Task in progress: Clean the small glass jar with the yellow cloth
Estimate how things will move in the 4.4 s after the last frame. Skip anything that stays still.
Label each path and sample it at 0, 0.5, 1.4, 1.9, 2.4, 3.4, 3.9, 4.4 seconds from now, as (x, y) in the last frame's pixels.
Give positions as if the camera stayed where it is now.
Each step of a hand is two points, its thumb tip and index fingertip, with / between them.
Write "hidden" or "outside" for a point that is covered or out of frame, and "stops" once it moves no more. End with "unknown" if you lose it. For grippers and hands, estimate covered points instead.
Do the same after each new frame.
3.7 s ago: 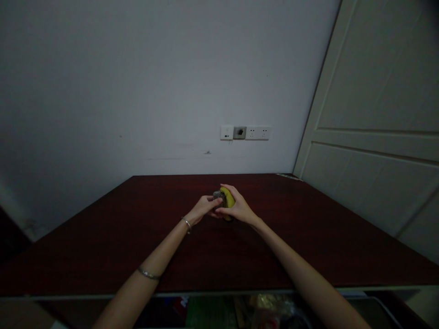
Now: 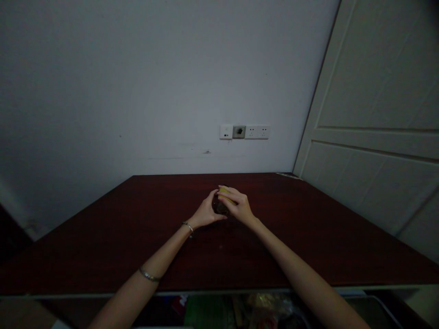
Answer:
left hand: (228, 218)/(222, 190) (227, 215)/(221, 192) (227, 211)/(223, 193) (228, 212)/(224, 193) (225, 214)/(219, 191) (223, 208)/(220, 194) (223, 207)/(219, 195) (225, 203)/(220, 197)

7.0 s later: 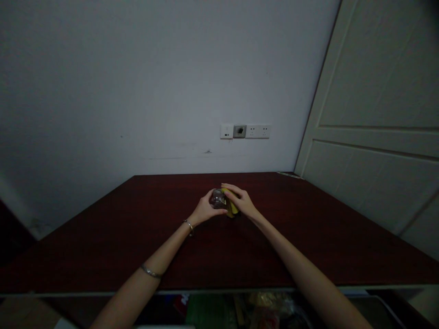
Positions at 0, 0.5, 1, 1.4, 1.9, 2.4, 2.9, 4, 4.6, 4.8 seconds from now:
small glass jar: (218, 199) (219, 200) (219, 201) (220, 201) (221, 204) (222, 206) (224, 208) (220, 200) (220, 199) (218, 196)
yellow cloth: (231, 204) (232, 205) (231, 203) (232, 205) (229, 199) (228, 196) hidden (228, 193) (230, 200) (223, 193)
left hand: (227, 212)/(222, 192) (228, 214)/(222, 190) (227, 214)/(221, 190) (228, 215)/(223, 190) (227, 218)/(224, 191) (227, 220)/(225, 193) (228, 223)/(227, 196) (229, 213)/(224, 190) (228, 211)/(224, 191) (227, 207)/(223, 191)
right hand: (226, 193)/(222, 187) (226, 192)/(223, 188) (225, 196)/(221, 190) (226, 192)/(223, 187) (224, 194)/(220, 189) (224, 195)/(219, 191) (225, 196)/(221, 193) (224, 194)/(219, 189) (226, 193)/(220, 189) (221, 202)/(215, 197)

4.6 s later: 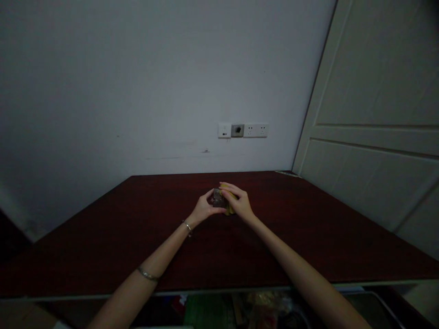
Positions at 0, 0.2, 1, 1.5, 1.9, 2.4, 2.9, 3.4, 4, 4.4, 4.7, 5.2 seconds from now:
yellow cloth: (228, 199) (221, 192) (227, 196) (230, 199) (225, 193) (222, 194) (229, 196) (228, 195) (228, 197) (228, 199) (229, 203) (229, 198)
left hand: (226, 210)/(222, 191) (225, 207)/(221, 190) (224, 204)/(222, 193) (224, 205)/(224, 196) (225, 209)/(222, 195) (225, 212)/(223, 198) (225, 204)/(224, 197) (220, 196)/(222, 199) (223, 214)/(222, 191) stops
right hand: (224, 193)/(218, 189) (219, 202)/(213, 197) (225, 193)/(219, 187) (227, 189)/(223, 185) (221, 197)/(216, 192) (218, 201)/(213, 197) (224, 200)/(219, 184) (217, 209)/(221, 180) (220, 199)/(221, 183) (221, 200)/(219, 187) (223, 195)/(218, 191) (225, 196)/(220, 193)

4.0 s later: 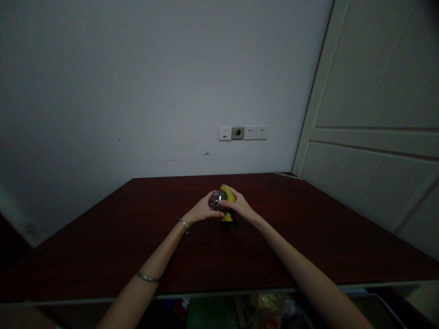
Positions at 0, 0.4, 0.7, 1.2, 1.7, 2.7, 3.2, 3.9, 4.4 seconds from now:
right hand: (220, 202)/(221, 185) (221, 202)/(219, 189) (224, 197)/(218, 194) (225, 198)/(221, 195) (223, 200)/(218, 196) (224, 198)/(220, 194) (223, 199)/(218, 194) (218, 208)/(212, 203) (221, 204)/(215, 198)

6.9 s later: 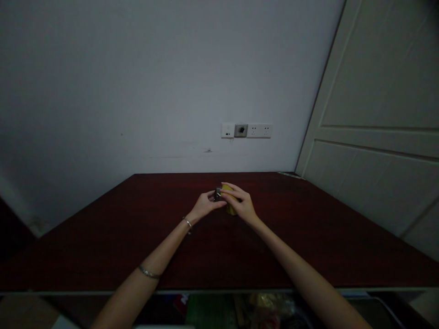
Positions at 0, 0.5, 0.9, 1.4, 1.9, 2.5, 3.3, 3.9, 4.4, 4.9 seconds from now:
left hand: (226, 203)/(225, 192) (226, 207)/(225, 193) (226, 206)/(225, 192) (224, 200)/(225, 196) (218, 202)/(224, 199) (225, 213)/(220, 184) (227, 209)/(222, 190) stops
right hand: (226, 196)/(221, 191) (223, 199)/(218, 195) (225, 198)/(220, 193) (228, 195)/(224, 182) (219, 207)/(226, 178) (221, 195)/(228, 181) (225, 197)/(220, 190) (223, 201)/(217, 195) (220, 206)/(214, 200) (221, 200)/(215, 196)

